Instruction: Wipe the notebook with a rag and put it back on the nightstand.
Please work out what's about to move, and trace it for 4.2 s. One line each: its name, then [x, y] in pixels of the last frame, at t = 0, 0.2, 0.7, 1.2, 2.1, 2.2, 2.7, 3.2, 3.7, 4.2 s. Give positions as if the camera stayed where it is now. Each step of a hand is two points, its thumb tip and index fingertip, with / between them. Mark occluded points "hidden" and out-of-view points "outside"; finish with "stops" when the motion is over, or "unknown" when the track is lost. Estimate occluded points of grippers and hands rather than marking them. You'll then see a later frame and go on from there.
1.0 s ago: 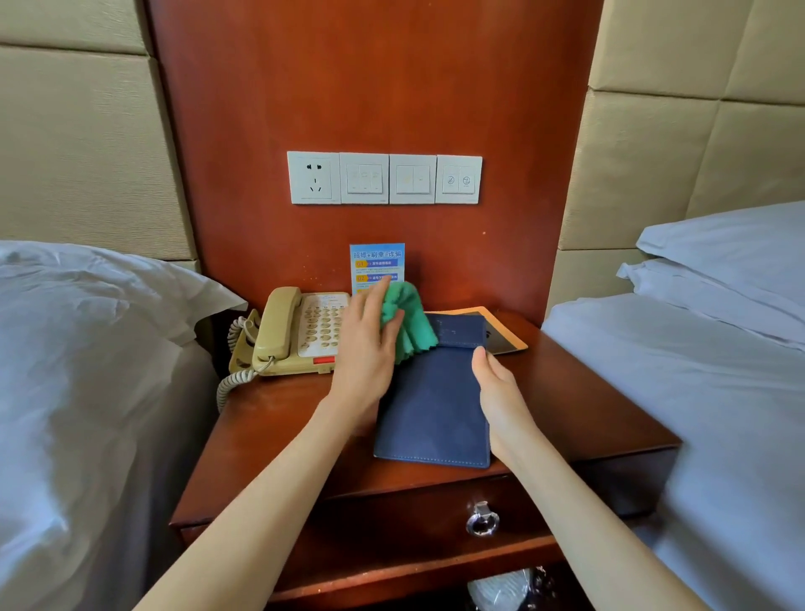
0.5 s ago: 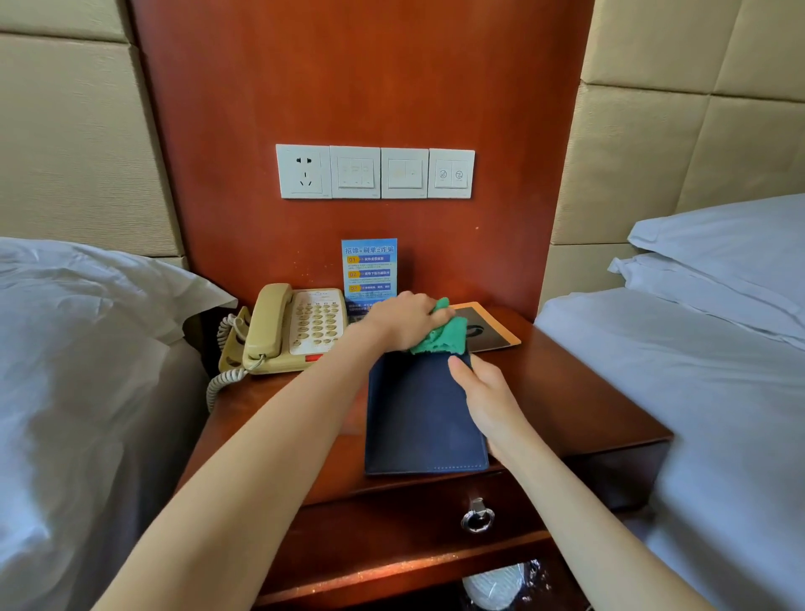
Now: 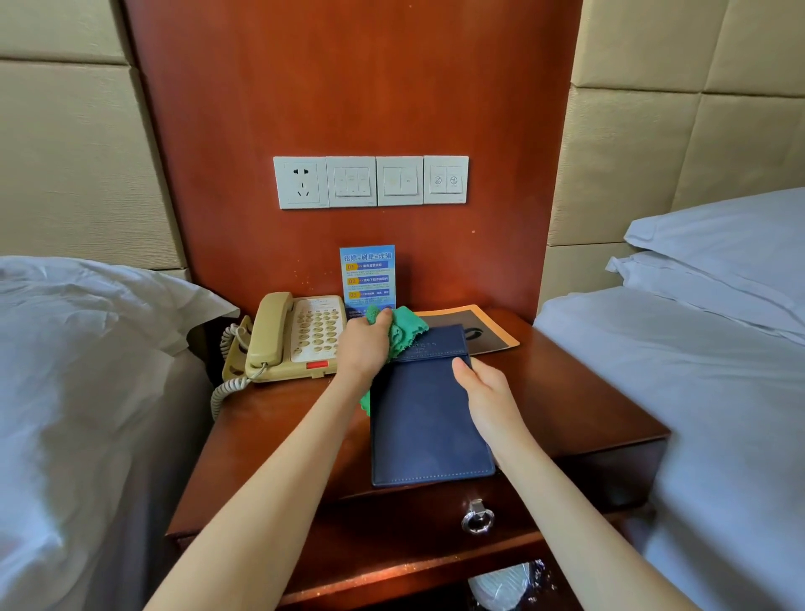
dark blue leather notebook: [428, 403] [429, 403] [467, 366] [433, 332] [468, 386] [465, 387] [452, 387] [451, 336] [475, 330] [458, 306]
green cleaning rag: [394, 336] [393, 339] [412, 415] [366, 352] [423, 386] [432, 372] [392, 363] [392, 365] [396, 359] [357, 356]
left hand: [386, 308]/[388, 332] [371, 314]/[382, 335] [425, 381]/[410, 387] [355, 334]/[358, 323] [472, 372]/[471, 327] [472, 345]/[456, 323] [391, 331]/[387, 342] [396, 357]/[400, 347] [399, 367]/[433, 340] [350, 318]/[354, 321]
right hand: [454, 359]/[437, 353] [460, 359]/[443, 361] [517, 353]/[505, 350] [487, 346]/[462, 348] [500, 354]/[485, 353] [502, 353]/[490, 354] [505, 352]/[493, 362] [510, 323]/[507, 327] [494, 332]/[484, 314] [478, 285]/[478, 291]

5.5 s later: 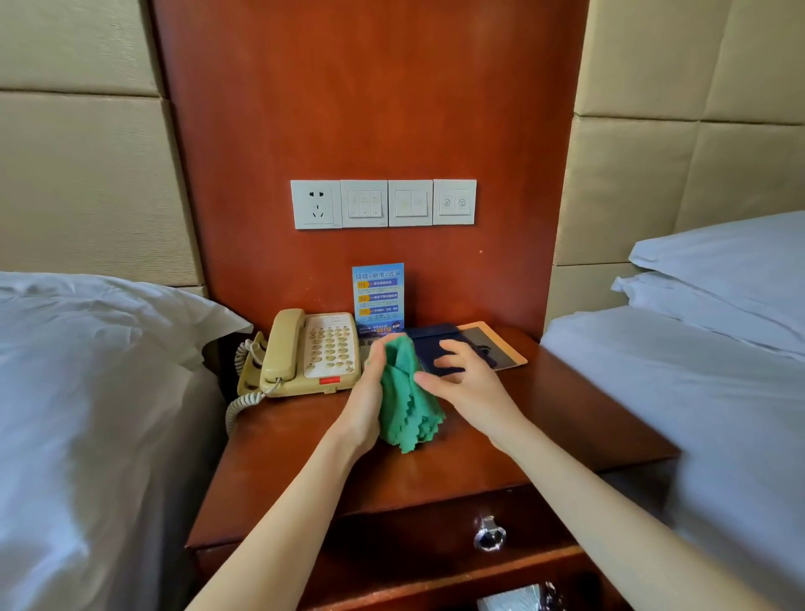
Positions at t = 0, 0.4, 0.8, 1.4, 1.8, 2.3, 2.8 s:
green cleaning rag: [407, 397] [441, 393] [481, 403] [614, 519] outside outside outside
left hand: [389, 339]/[413, 336] [406, 341]/[422, 351] [414, 383]/[414, 383] [551, 488]/[544, 444] [582, 582]/[596, 559] outside outside
right hand: [414, 373]/[439, 340] [473, 347]/[460, 347] [519, 345]/[523, 365] [670, 499]/[660, 481] outside/[691, 588] outside outside

